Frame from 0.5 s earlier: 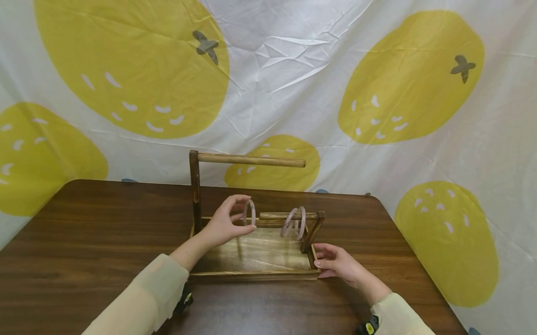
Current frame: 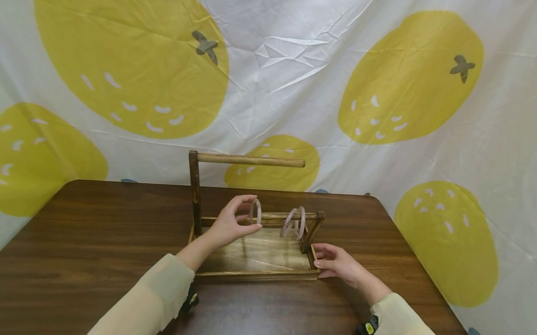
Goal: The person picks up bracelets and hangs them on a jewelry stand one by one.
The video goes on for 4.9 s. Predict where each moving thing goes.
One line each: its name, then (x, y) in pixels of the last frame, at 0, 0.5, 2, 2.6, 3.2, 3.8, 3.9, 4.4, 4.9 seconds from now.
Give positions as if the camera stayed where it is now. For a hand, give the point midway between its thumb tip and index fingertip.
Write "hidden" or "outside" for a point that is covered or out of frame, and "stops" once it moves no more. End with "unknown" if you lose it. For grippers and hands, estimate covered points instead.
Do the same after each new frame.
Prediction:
pale pink translucent bangle: (255, 213) (261, 214) (273, 212) (277, 213) (279, 214) (280, 217) stops
left hand: (263, 209) (268, 209) (279, 206) (282, 208) (284, 208) (284, 211) (284, 211) stops

